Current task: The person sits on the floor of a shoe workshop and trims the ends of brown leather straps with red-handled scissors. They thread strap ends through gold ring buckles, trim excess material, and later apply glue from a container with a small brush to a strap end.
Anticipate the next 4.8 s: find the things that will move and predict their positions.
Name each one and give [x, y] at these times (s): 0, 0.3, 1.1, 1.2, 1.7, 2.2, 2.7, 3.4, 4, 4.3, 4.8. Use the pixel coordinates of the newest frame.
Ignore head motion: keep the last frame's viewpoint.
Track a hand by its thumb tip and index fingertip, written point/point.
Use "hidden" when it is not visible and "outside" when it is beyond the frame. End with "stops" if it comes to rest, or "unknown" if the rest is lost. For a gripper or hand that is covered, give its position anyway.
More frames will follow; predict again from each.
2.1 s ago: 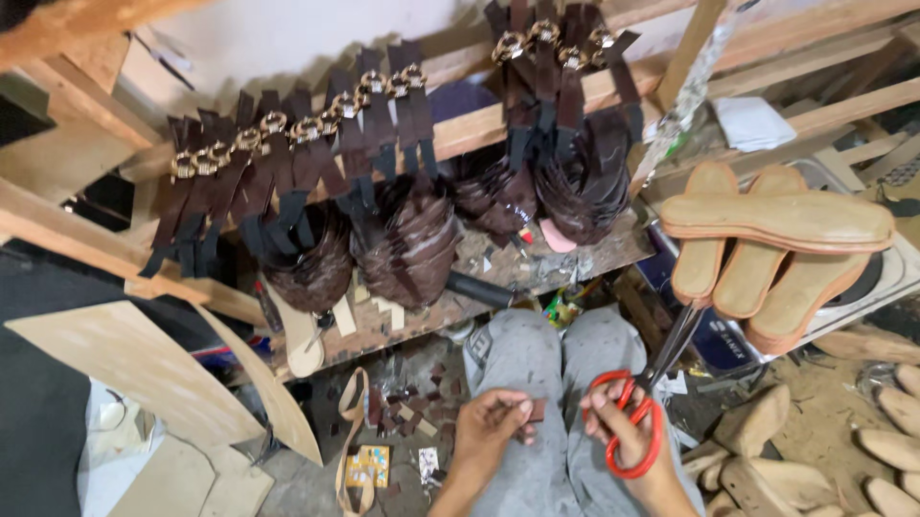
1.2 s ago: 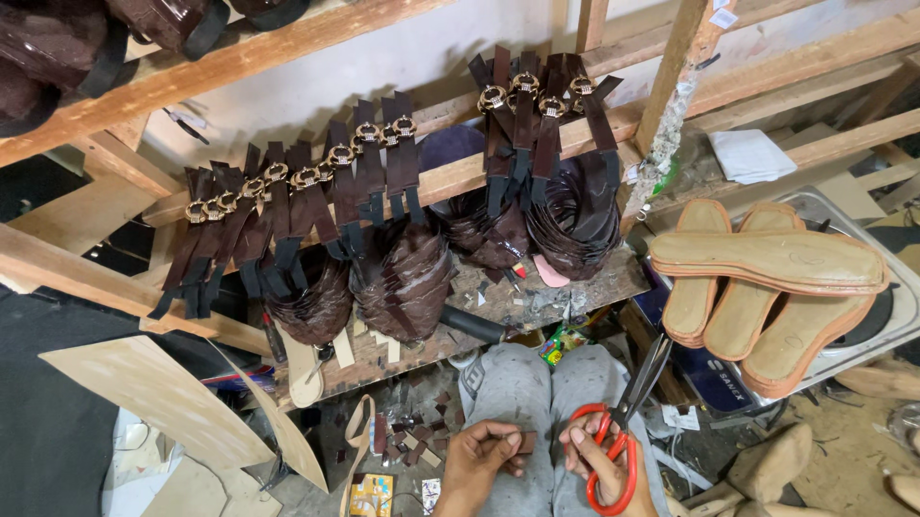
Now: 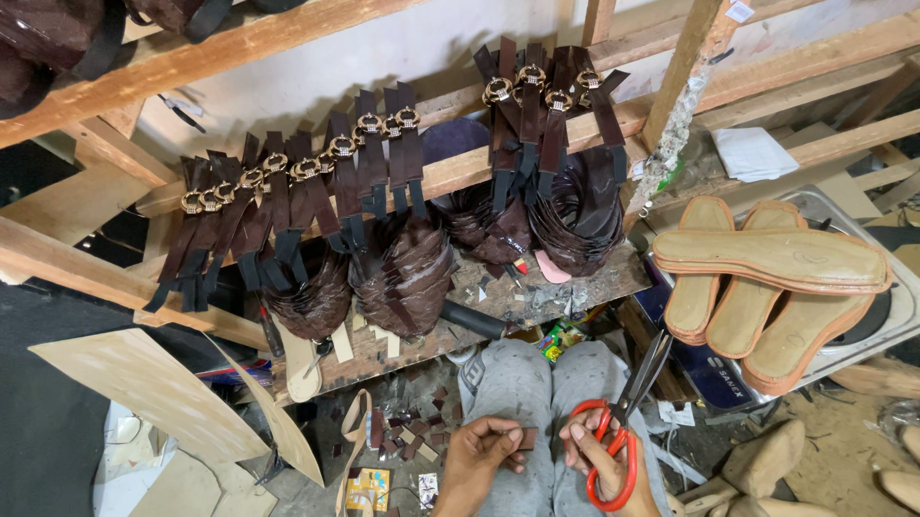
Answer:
red-handled scissors: [620, 414] [624, 414] [626, 408] [626, 408] [624, 408] [642, 411] [598, 400] [602, 413] [604, 412] [590, 414] [597, 405]
small brown leather piece: [525, 438] [529, 440] [532, 434] [532, 434] [531, 435] [541, 436] [544, 428] stops
left hand: [516, 435]/[518, 429] [518, 435]/[521, 430] [522, 430]/[526, 427] [521, 431]/[525, 427] [521, 431]/[524, 427] [528, 436]/[534, 429] [529, 432]/[533, 419] [533, 435]/[539, 420] [522, 431]/[531, 420] [536, 441]/[541, 424] [535, 437]/[538, 418]
right hand: [580, 428]/[587, 425] [582, 430]/[591, 427] [585, 424]/[593, 423] [585, 424]/[593, 422] [584, 423]/[592, 422] [599, 432]/[610, 433] [552, 423]/[579, 415] [565, 420]/[592, 416] [563, 420]/[588, 418] [552, 434]/[579, 422] [555, 424]/[581, 415]

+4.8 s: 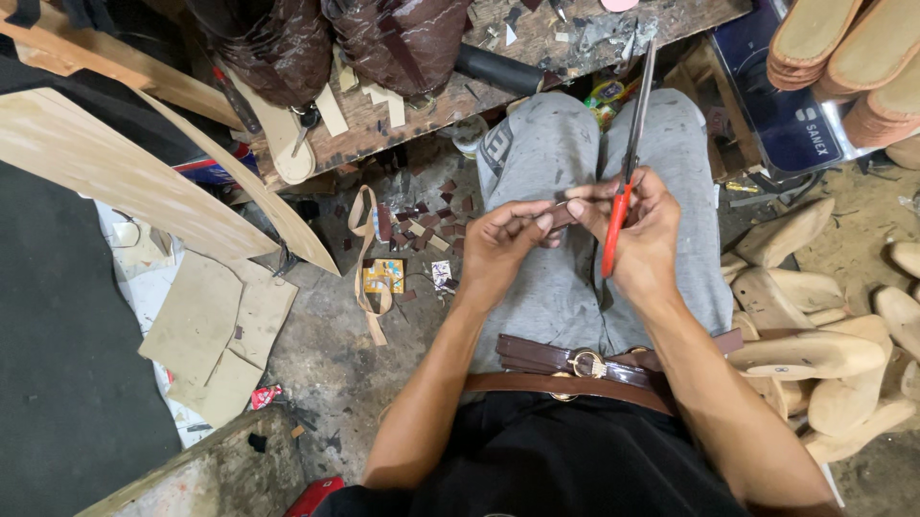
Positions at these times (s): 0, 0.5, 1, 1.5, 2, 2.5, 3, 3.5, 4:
red-handled scissors: [627, 184] [627, 180] [641, 174] [673, 174] [738, 172] [762, 249] [653, 208] [751, 189] [792, 144]
small brown leather piece: [561, 214] [553, 215] [554, 214] [594, 199] [664, 207] [663, 206] [687, 193] [709, 180] [722, 138]
brown strap with gold buckle: [585, 363] [585, 363] [585, 363] [585, 363] [585, 363] [596, 374] [580, 354] [566, 283] [569, 266]
left hand: [546, 222]/[551, 203] [528, 218]/[543, 204] [530, 221]/[536, 207] [473, 221]/[476, 204] [452, 283]/[453, 256] [552, 372]/[568, 366] [539, 335]/[549, 338] [532, 280]/[541, 269] [532, 259]/[535, 251]
right hand: [574, 206]/[605, 196] [573, 205]/[603, 194] [584, 203]/[615, 189] [614, 196]/[643, 188] [685, 194]/[726, 182] [725, 269]/[748, 250] [668, 227]/[680, 195] [717, 197]/[729, 176] [736, 154]/[752, 146]

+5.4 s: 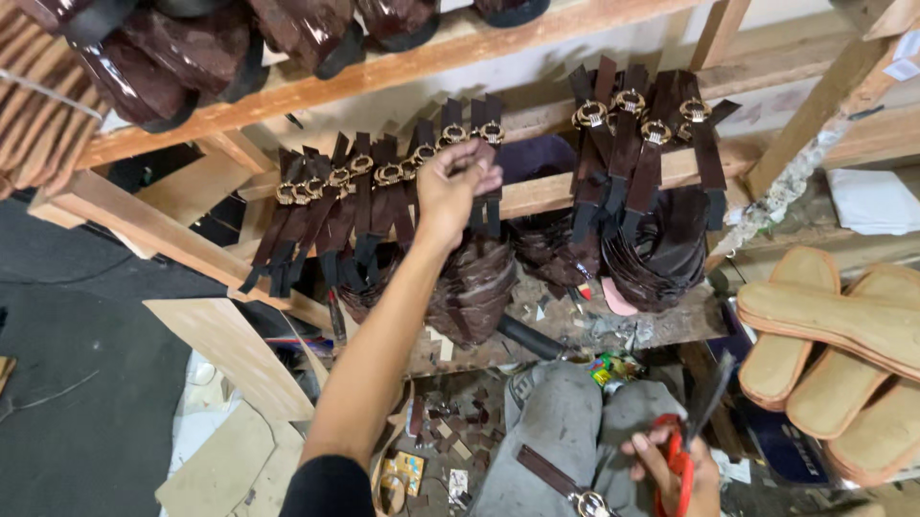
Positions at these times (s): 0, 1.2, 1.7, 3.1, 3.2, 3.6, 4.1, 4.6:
red-handled scissors: [684, 442] [710, 466] [712, 466] [722, 445] [729, 439] [712, 451] [722, 458] [723, 457]
brown buckled strap with black tip: [591, 132] [591, 132] [591, 132] [591, 132] [591, 132] [593, 124] [589, 115] [618, 123]
left hand: [484, 161]/[481, 139] [482, 104]/[481, 107] [525, 94]/[524, 103] [642, 427]/[653, 413] [622, 385]/[642, 372] [601, 111]/[568, 101] [597, 113]/[565, 92] [610, 106]/[600, 106]
right hand: [639, 439]/[652, 433] [654, 465]/[668, 461] [652, 464]/[666, 461] [653, 440]/[682, 438] [653, 438]/[681, 436] [645, 437]/[668, 439] stops

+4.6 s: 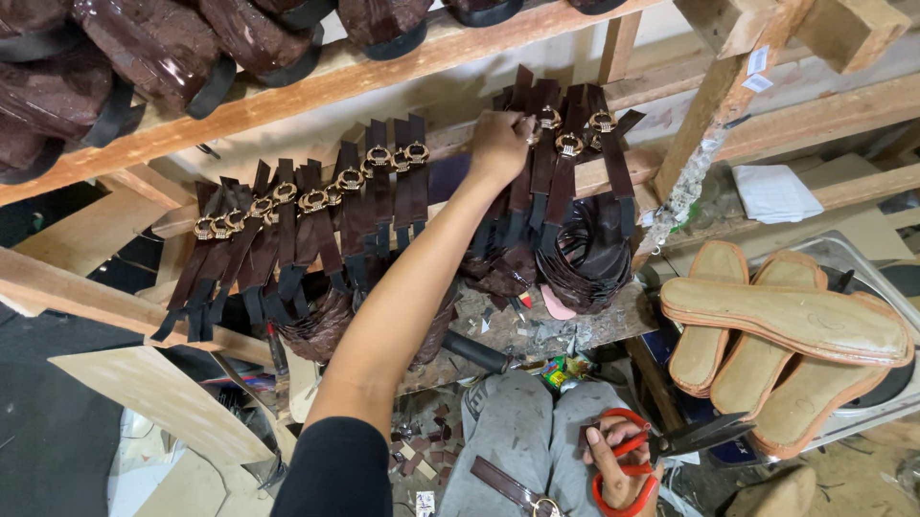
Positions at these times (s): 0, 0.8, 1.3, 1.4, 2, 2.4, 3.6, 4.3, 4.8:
red-handled scissors: [660, 447] [672, 447] [675, 442] [675, 441] [677, 433] [657, 401] outside outside [618, 448]
small brown leather piece: [589, 429] [597, 432] [600, 427] [599, 427] [603, 417] [596, 422] [612, 461] [612, 461] [573, 497]
brown strap with gold buckle: [542, 507] [542, 507] [542, 507] [542, 507] [542, 507] [542, 507] outside outside [567, 499]
left hand: [530, 120]/[521, 120] [457, 118]/[459, 117] [465, 174]/[444, 146] [465, 173]/[446, 146] [583, 182]/[578, 145] [494, 439]/[497, 410] outside [500, 511]/[509, 491] [496, 489]/[498, 473]
right hand: [594, 439]/[612, 439] [602, 439]/[620, 440] [605, 435]/[623, 435] [605, 435]/[623, 435] [605, 425]/[623, 429] [601, 423]/[622, 422] outside outside [629, 478]/[643, 467]

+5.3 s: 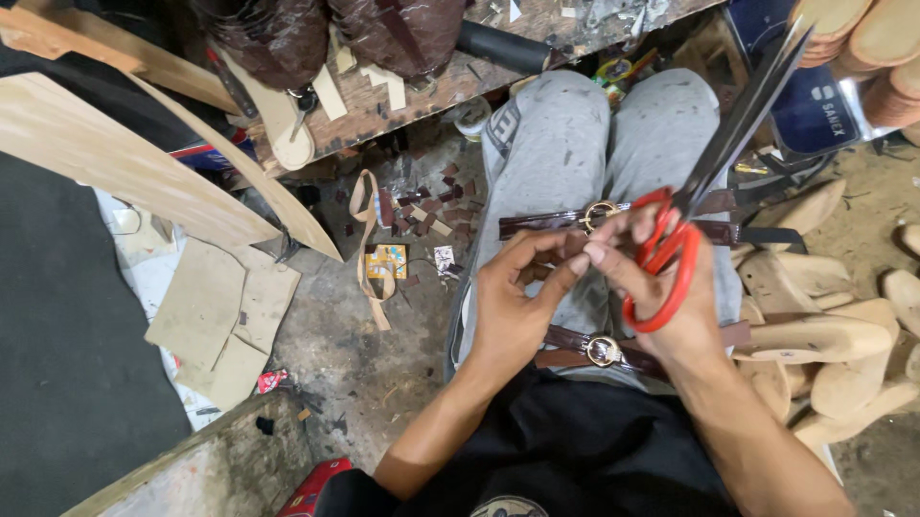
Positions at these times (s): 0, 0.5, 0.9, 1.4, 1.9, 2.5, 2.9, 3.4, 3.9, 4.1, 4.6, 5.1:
red-handled scissors: [681, 208] [652, 208] [664, 192] [634, 191] [580, 213] [631, 194] [657, 172] [563, 223] [556, 229] [553, 229] [552, 230] [726, 154]
small brown leather piece: [574, 247] [578, 240] [580, 236] [561, 235] [546, 239] [554, 207] [551, 211] hidden hidden hidden hidden [531, 214]
brown strap with gold buckle: [599, 218] [599, 218] [616, 203] [616, 206] [614, 206] [639, 187] [632, 190] [626, 192] [626, 191] [625, 190] [622, 191] [614, 187]
brown buckled strap with black tip: [611, 230] [611, 230] [611, 230] [611, 230] [611, 230] [639, 195] [633, 193] [626, 194] [627, 193] [627, 192] [623, 193] [614, 189]
left hand: [573, 260]/[573, 233] [492, 232]/[480, 202] [538, 235]/[537, 215] [523, 244]/[532, 224] [526, 245]/[534, 226] [540, 212]/[545, 196] [530, 217]/[539, 200] [522, 229]/[537, 211] [524, 226]/[537, 210] [524, 225]/[535, 207] [537, 228]/[539, 208] [524, 218]/[525, 204]
right hand: [597, 251]/[634, 240] [593, 243]/[625, 239] [602, 230]/[630, 225] [579, 223]/[603, 218] [583, 262]/[603, 195] [667, 224]/[669, 175] [650, 216]/[670, 176] [586, 245]/[566, 195] [574, 240]/[562, 203] [575, 236]/[563, 204] [585, 240]/[570, 206] [681, 186]/[697, 170]

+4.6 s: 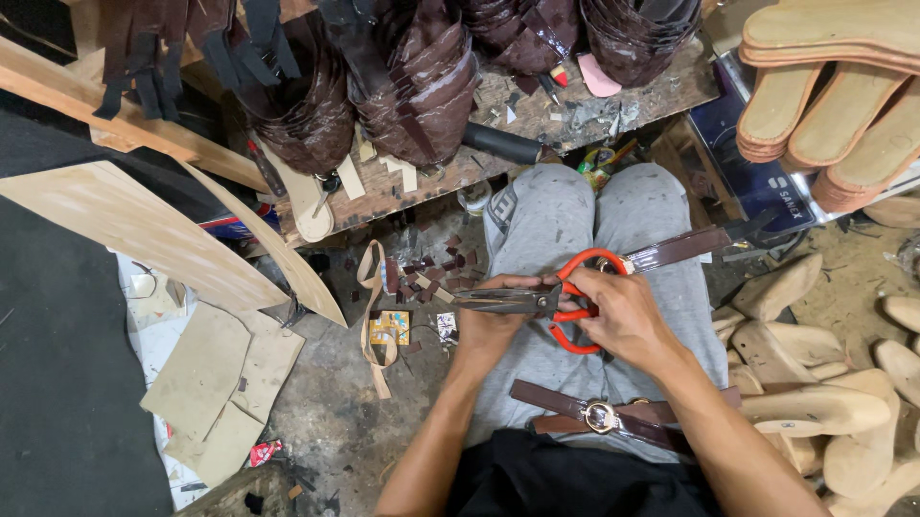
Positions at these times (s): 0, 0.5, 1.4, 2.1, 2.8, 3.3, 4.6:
red-handled scissors: [548, 302] [696, 238] [556, 271] [552, 299] [544, 294] [535, 291] [662, 241]
brown buckled strap with black tip: [609, 270] [598, 266] [600, 264] [589, 265] [591, 265] [593, 263] [623, 243]
left hand: [534, 300]/[536, 281] [522, 290]/[522, 277] [518, 291]/[521, 277] [510, 290]/[521, 279] [511, 299]/[521, 276] [516, 294]/[519, 277] [514, 272]/[520, 262]
right hand: [579, 312]/[563, 280] [661, 264]/[673, 251] [560, 305]/[573, 285] [566, 304]/[561, 283] [560, 310]/[548, 273] [560, 307]/[538, 267] [644, 258]/[667, 232]

